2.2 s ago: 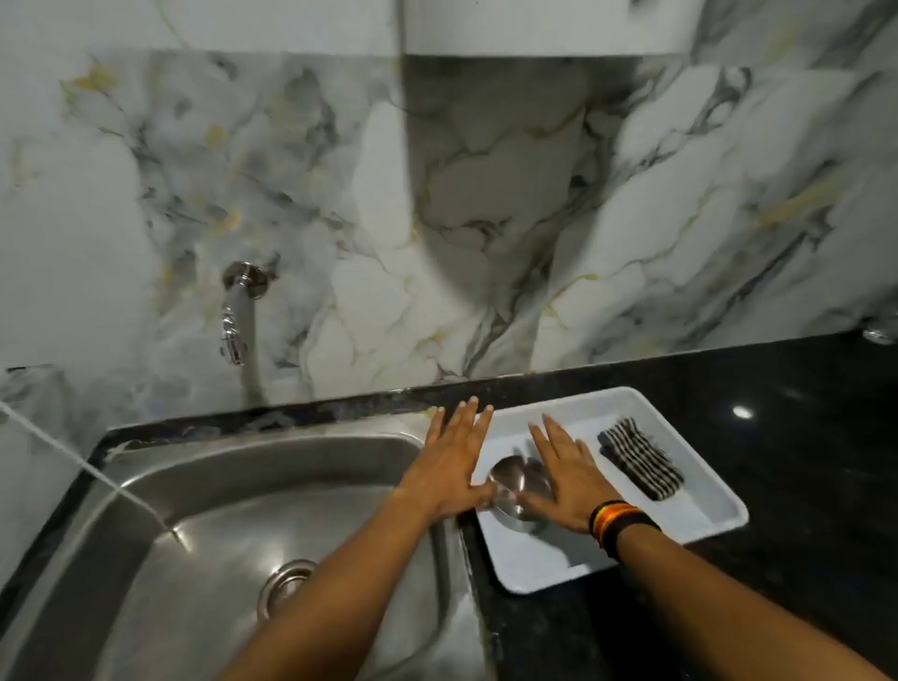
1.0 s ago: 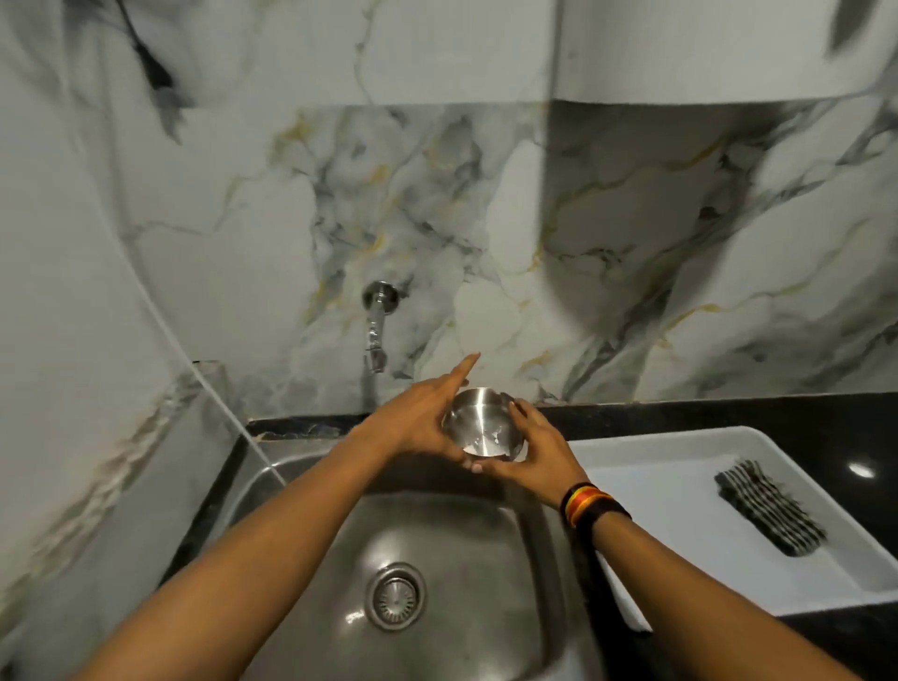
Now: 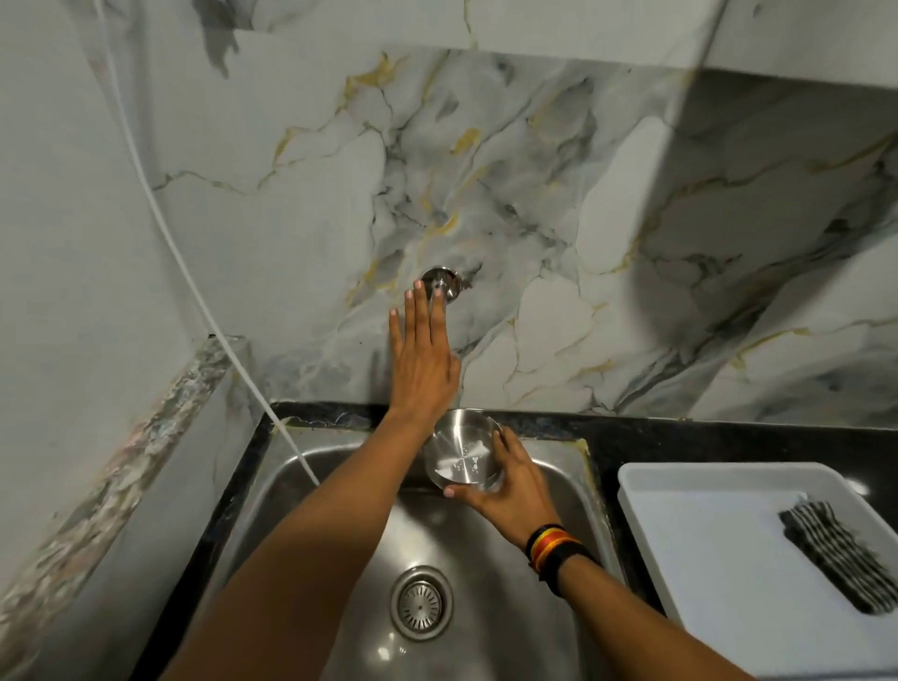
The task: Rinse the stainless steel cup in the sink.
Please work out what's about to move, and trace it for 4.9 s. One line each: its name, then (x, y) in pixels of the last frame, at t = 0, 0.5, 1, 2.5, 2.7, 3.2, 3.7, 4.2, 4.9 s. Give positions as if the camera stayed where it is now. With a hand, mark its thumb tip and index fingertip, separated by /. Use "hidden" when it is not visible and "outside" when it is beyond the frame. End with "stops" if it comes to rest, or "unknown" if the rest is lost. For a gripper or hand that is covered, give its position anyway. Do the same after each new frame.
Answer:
stainless steel cup: (463, 451) (452, 432) (453, 418) (469, 435) (487, 442) (479, 428) (480, 441) (510, 454) (547, 504)
left hand: (445, 357)/(430, 295) (447, 353)/(433, 291) (472, 350)/(443, 294) (473, 348)/(440, 293) (474, 348)/(438, 293) (474, 347)/(439, 293) (473, 347)/(436, 295) (480, 347)/(457, 293) (492, 367)/(455, 299)
right hand: (441, 490)/(488, 424) (427, 469)/(466, 409) (423, 445)/(468, 395) (445, 469)/(490, 418) (465, 481)/(500, 431) (453, 462)/(501, 416) (459, 482)/(503, 426) (485, 495)/(526, 441) (524, 553)/(565, 479)

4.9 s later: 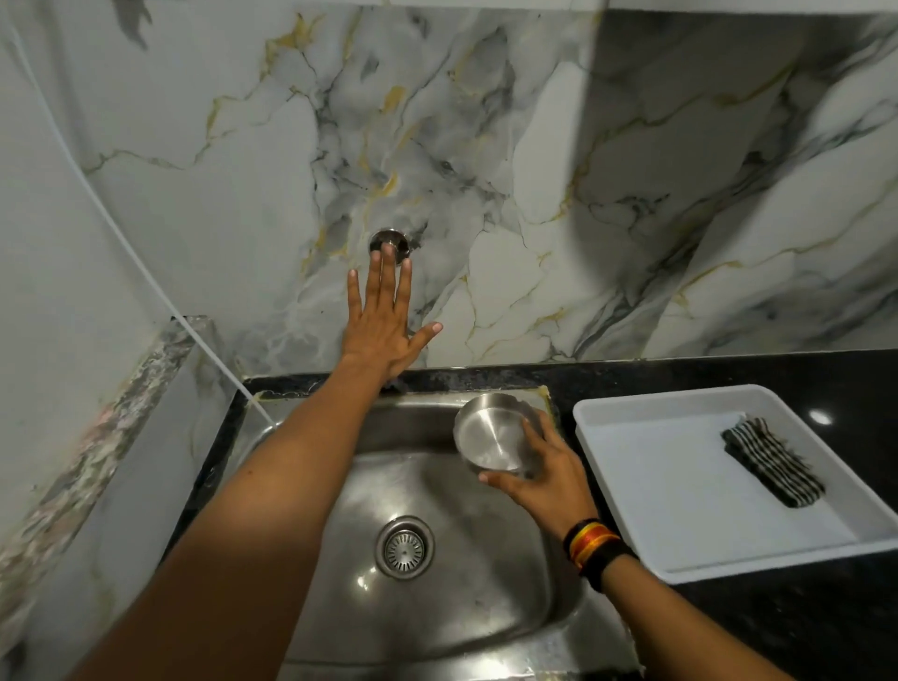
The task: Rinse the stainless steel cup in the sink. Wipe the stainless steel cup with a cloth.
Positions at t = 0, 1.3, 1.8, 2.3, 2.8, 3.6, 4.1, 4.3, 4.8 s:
stainless steel cup: (495, 434) (462, 474) (464, 514) (466, 515) (486, 461) (541, 466) (607, 464) (611, 467) (616, 479)
black and white checked cloth: (773, 462) (773, 462) (773, 462) (773, 462) (773, 462) (773, 462) (747, 442) (741, 440) (738, 422)
left hand: (440, 317)/(399, 256) (437, 320)/(408, 260) (438, 325)/(410, 265) (440, 331)/(411, 263) (497, 513)/(443, 395) (578, 523)/(487, 390) (642, 524)/(554, 400) (654, 525)/(554, 411) (670, 534)/(549, 418)
right hand: (476, 477)/(513, 412) (496, 456)/(458, 495) (496, 493)/(461, 530) (471, 499)/(475, 533) (486, 518)/(512, 492) (642, 438)/(663, 390) (762, 469)/(762, 432) (751, 470)/(755, 438) (754, 436)/(754, 428)

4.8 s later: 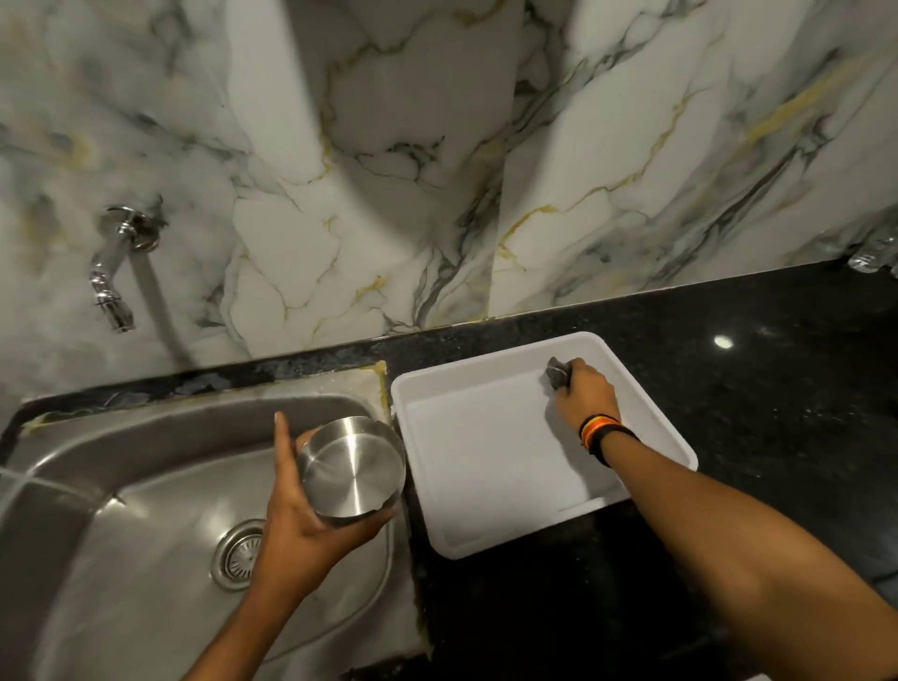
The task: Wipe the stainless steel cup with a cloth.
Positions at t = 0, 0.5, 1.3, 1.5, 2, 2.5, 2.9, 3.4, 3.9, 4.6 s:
stainless steel cup: (352, 469) (279, 494) (181, 527) (160, 524) (174, 479) (183, 430) (202, 414) (196, 430) (183, 420) (165, 424)
black and white checked cloth: (560, 374) (313, 390) (188, 547) (189, 535) (168, 514) (205, 446) (189, 464) (189, 485) (172, 421) (158, 492)
left hand: (400, 521)/(282, 410) (324, 553)/(203, 421) (236, 608)/(117, 452) (193, 598)/(110, 445) (223, 550)/(121, 415) (238, 512)/(134, 368) (226, 465)/(137, 363) (235, 514)/(140, 375) (232, 487)/(115, 357) (205, 505)/(115, 370)
right hand: (567, 386)/(569, 378) (322, 392)/(334, 377) (206, 574)/(209, 533) (222, 553)/(198, 498) (202, 525)/(159, 448) (264, 460)/(211, 404) (194, 531)/(226, 474) (238, 513)/(201, 481) (226, 446)/(164, 382) (196, 495)/(172, 483)

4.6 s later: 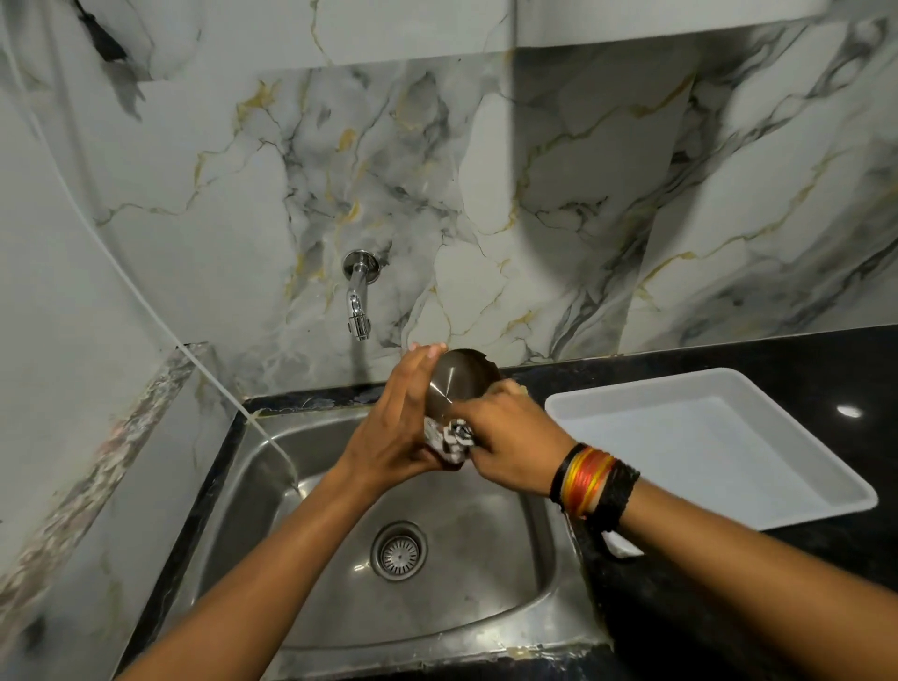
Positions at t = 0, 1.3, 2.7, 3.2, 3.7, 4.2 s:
stainless steel cup: (460, 389) (426, 379) (441, 379) (421, 382) (431, 395) (450, 393)
black and white checked cloth: (453, 438) (500, 375) (495, 400) (472, 383) (485, 384) (496, 386)
left hand: (478, 455)/(437, 347) (463, 418)/(372, 322) (435, 400)/(414, 355) (421, 410)/(388, 353) (438, 434)/(416, 357) (443, 438)/(435, 349)
right hand: (475, 445)/(452, 437) (507, 387)/(500, 338) (497, 413)/(485, 349) (472, 435)/(465, 363) (477, 428)/(479, 340) (481, 411)/(493, 340)

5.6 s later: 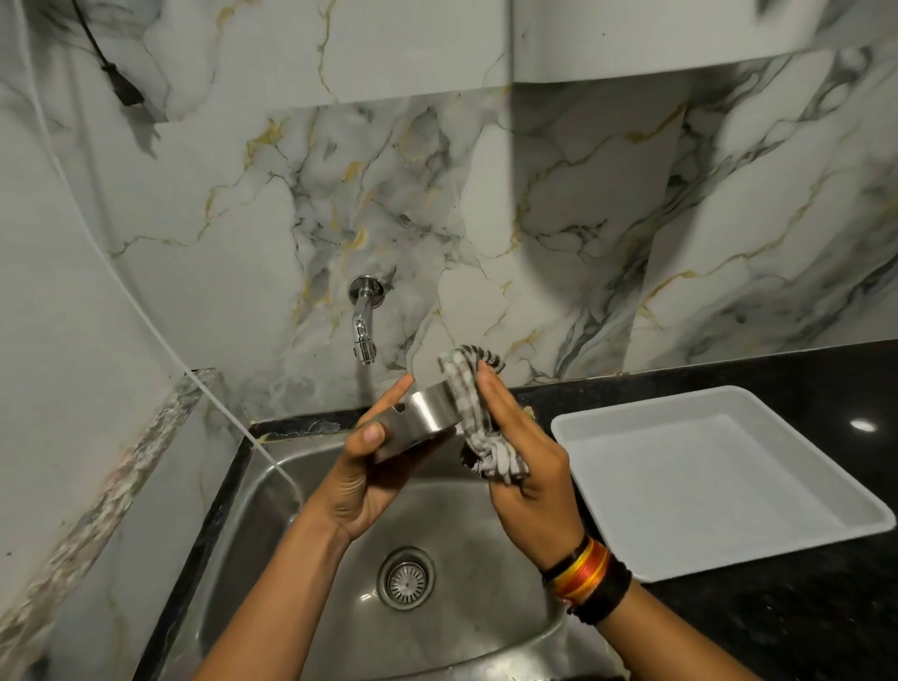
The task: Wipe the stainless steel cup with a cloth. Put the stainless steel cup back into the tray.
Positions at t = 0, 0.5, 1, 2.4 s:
stainless steel cup: (418, 420) (452, 418) (506, 420) (661, 473)
black and white checked cloth: (480, 414) (503, 429) (637, 432) (765, 458)
left hand: (411, 436)/(419, 395) (429, 437)/(445, 391) (505, 439)/(491, 396) (704, 517)/(626, 424)
right hand: (493, 451)/(484, 373) (487, 430)/(497, 375) (627, 441)/(623, 407) (681, 471)/(665, 448)

